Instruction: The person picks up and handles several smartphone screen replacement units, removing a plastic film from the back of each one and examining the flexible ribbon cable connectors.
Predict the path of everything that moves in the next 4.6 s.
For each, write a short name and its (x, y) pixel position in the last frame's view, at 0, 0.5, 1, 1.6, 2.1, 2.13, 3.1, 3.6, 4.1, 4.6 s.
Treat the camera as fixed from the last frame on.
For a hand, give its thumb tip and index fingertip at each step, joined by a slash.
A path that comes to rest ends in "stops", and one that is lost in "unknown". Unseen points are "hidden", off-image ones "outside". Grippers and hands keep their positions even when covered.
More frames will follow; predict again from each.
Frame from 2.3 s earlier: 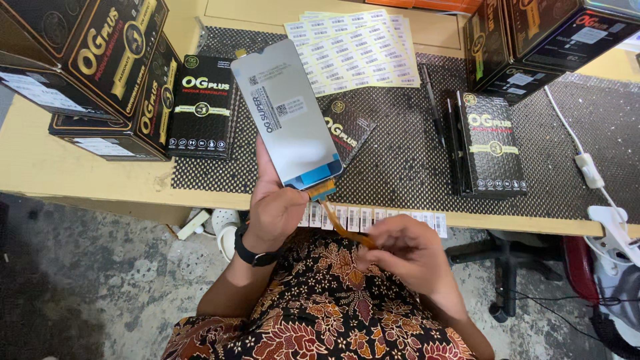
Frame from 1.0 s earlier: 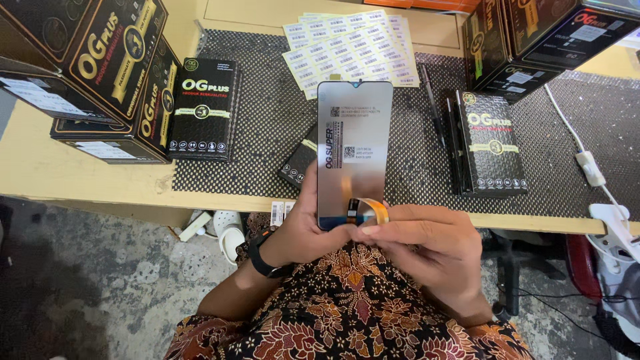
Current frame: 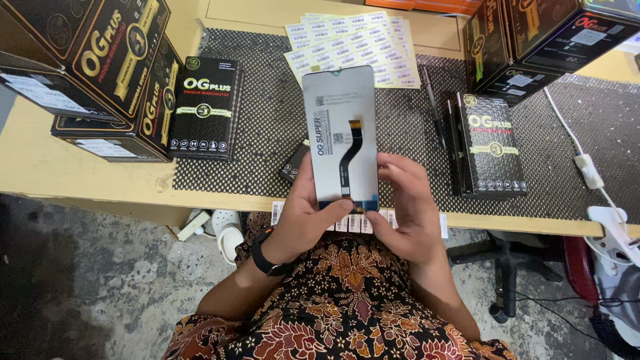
smartphone replacement screen: (342, 138) (417, 230) (423, 167) (416, 165) (390, 139) (387, 136) (390, 168) (381, 172) (384, 175) (372, 181)
clear printed protective film: hidden hidden (423, 167) (416, 165) (371, 178) (371, 183) (380, 237) (366, 237) stops
left hand: (350, 204)/(333, 140) (352, 268)/(399, 208) (342, 184)/(369, 179) (368, 214)/(370, 172) (361, 204)/(353, 159) (360, 203)/(351, 158) (327, 196)/(321, 137) (310, 190)/(310, 140) (308, 186)/(310, 140) (304, 192)/(305, 148)
right hand: (364, 211)/(391, 165) (455, 210)/(484, 142) (498, 160)/(511, 157) (498, 140)/(501, 143) (385, 219)/(383, 219) (386, 236)/(385, 233) (456, 244)/(457, 244) (440, 250)/(436, 244) (438, 257)/(437, 251) (433, 246)/(432, 241)

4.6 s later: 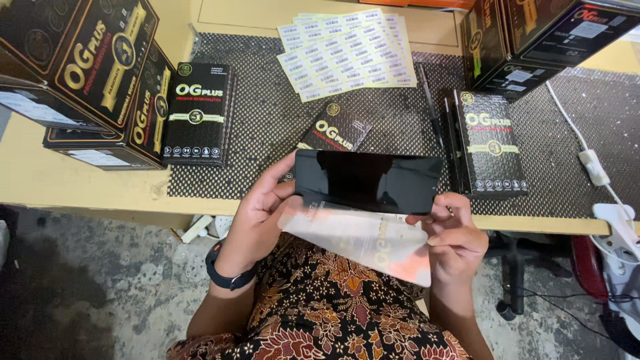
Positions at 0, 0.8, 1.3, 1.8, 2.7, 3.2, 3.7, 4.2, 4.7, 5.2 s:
smartphone replacement screen: (367, 182) (373, 192) (375, 199) (368, 199) (373, 184) (372, 172) (372, 173) (370, 178) stops
clear printed protective film: (357, 241) (374, 193) (375, 200) (368, 195) (374, 167) (373, 159) (373, 161) (372, 165) stops
left hand: (296, 196)/(297, 151) (301, 204)/(305, 159) (308, 212)/(320, 168) (300, 192)/(317, 181) (303, 174)/(324, 163) (295, 165)/(316, 153) (292, 165)/(312, 150) (292, 169)/(307, 162) stops
right hand: (431, 247)/(430, 242) (435, 214)/(438, 211) (447, 222)/(443, 221) (445, 204)/(439, 204) (456, 164)/(453, 165) (468, 164)/(464, 164) (472, 169)/(466, 169) stops

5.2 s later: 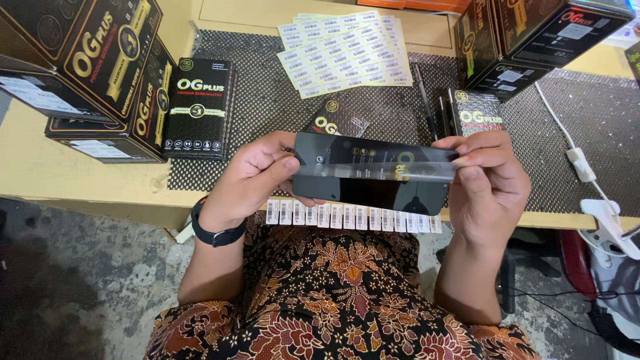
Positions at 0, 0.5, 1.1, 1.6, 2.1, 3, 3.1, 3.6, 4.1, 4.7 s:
smartphone replacement screen: (373, 174) (373, 174) (387, 207) (381, 166) (399, 145) (375, 127) (376, 125) (373, 129) (375, 132) (384, 135)
clear printed protective film: (375, 160) (375, 162) (409, 194) (381, 166) (399, 145) (375, 127) (376, 125) (373, 129) (375, 132) (384, 135)
left hand: (297, 164)/(312, 154) (299, 167)/(316, 155) (334, 194)/(349, 190) (313, 167)/(325, 158) (351, 189)/(354, 160) (360, 196)/(345, 158) (360, 195)/(344, 157) (357, 196)/(346, 159) (356, 200)/(347, 164) (360, 202)/(350, 165)
right hand: (471, 167)/(462, 165) (471, 167)/(463, 166) (503, 192)/(502, 191) (497, 212)/(497, 215) (357, 234)/(357, 172) (361, 197)/(364, 158) (365, 191)/(365, 160) (388, 171)/(365, 166) (386, 166)/(367, 171) (388, 160)/(362, 157)

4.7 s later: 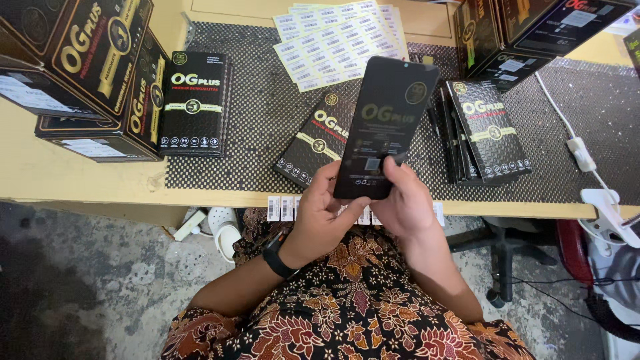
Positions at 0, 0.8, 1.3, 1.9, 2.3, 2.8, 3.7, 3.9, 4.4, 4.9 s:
smartphone replacement screen: (385, 130) (379, 137) (368, 144) (370, 143) (383, 135) (383, 133) (379, 141) (377, 136) (376, 144) (396, 132)
clear printed protective film: (385, 130) (379, 137) (368, 144) (370, 143) (383, 135) (383, 133) (379, 141) (377, 136) (376, 144) (396, 132)
left hand: (361, 198)/(351, 161) (356, 197)/(347, 163) (334, 173)/(343, 151) (368, 202)/(353, 151) (365, 184)/(358, 158) (330, 167)/(353, 151) (348, 173)/(351, 149) (333, 166)/(345, 146) (336, 168)/(348, 147) (346, 185)/(341, 138)
right hand: (389, 155)/(363, 153) (372, 183)/(364, 171) (359, 191)/(352, 176) (377, 178)/(360, 170) (381, 173)/(363, 156) (381, 169)/(363, 153) (377, 179)/(358, 169) (377, 175)/(359, 164) (372, 181)/(355, 173) (388, 176)/(373, 166)

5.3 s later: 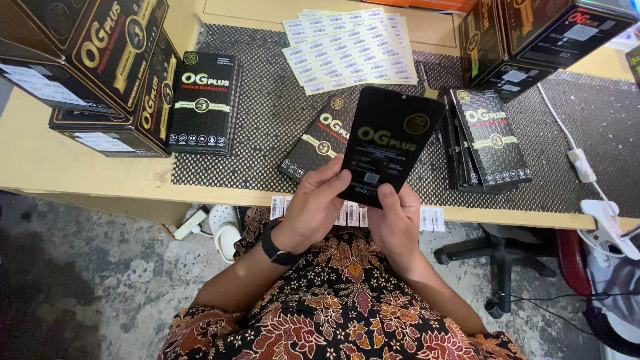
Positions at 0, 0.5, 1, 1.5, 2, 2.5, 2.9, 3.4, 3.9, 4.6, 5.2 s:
smartphone replacement screen: (389, 148) (359, 151) (320, 126) (331, 130) (350, 146) (354, 152) (355, 156) (358, 164) (369, 163) (443, 182) (430, 200)
clear printed protective film: (389, 148) hidden hidden hidden hidden hidden hidden hidden hidden (443, 182) (430, 200)
white barcode sticker: (438, 219) (438, 219) (438, 219) (437, 219) (387, 185) (368, 171) (371, 175) (366, 183) (373, 181) hidden hidden
left hand: (345, 173)/(353, 152) (348, 198)/(361, 149) (335, 194)/(342, 147) (344, 205)/(357, 151) (355, 221)/(359, 185) (364, 216)/(375, 172) (365, 218)/(380, 188) (364, 227)/(391, 200) (369, 228)/(390, 201) (398, 232)/(420, 168) (398, 236)/(415, 173)
right hand: (385, 183)/(372, 178) (350, 206)/(357, 164) (396, 265)/(380, 264) (464, 244)/(443, 222) (387, 200)/(393, 183) (356, 175)/(375, 167) (357, 179)/(382, 166) (387, 162)/(439, 134) (401, 174)/(449, 121) (490, 220)/(457, 188) (448, 198)/(444, 154)

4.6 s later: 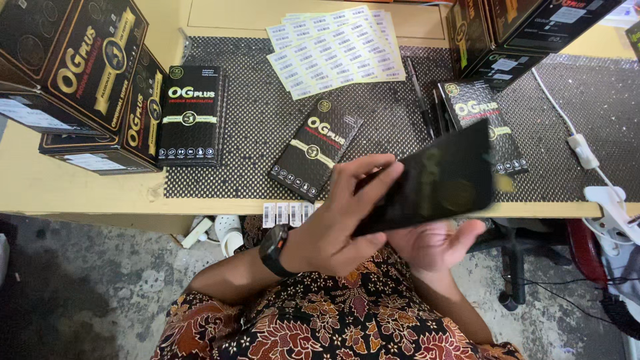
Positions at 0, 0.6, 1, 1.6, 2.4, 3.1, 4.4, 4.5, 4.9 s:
smartphone replacement screen: (428, 182) (422, 200) (451, 183) (442, 179) (450, 174) hidden hidden hidden hidden
clear printed protective film: (428, 182) (422, 200) (451, 183) (442, 179) (450, 174) hidden hidden hidden hidden
black OG Plus sleeve: (316, 148) (316, 148) (308, 146) (290, 159) (355, 202) (416, 179) (475, 120) (477, 121) (472, 124)
black OG Plus sleeve: (190, 116) (190, 116) (190, 116) (190, 116) (190, 116) (190, 116) (199, 123) (206, 127) (303, 170)
left hand: (383, 237)/(399, 171) (390, 238)/(400, 174) (322, 195)/(309, 170) (302, 190)/(286, 119) (362, 235)/(357, 165) (338, 203)/(335, 141) (243, 145)/(217, 122) (240, 145)/(215, 120) (306, 196)/(312, 163)
right hand: (482, 216)/(444, 187) (438, 197)/(433, 151) (484, 178)/(461, 141) (441, 175)/(458, 129) (427, 191)/(455, 143) (401, 214)/(407, 184) (449, 150)/(493, 111) (453, 150)/(493, 111) (449, 169)/(460, 151)

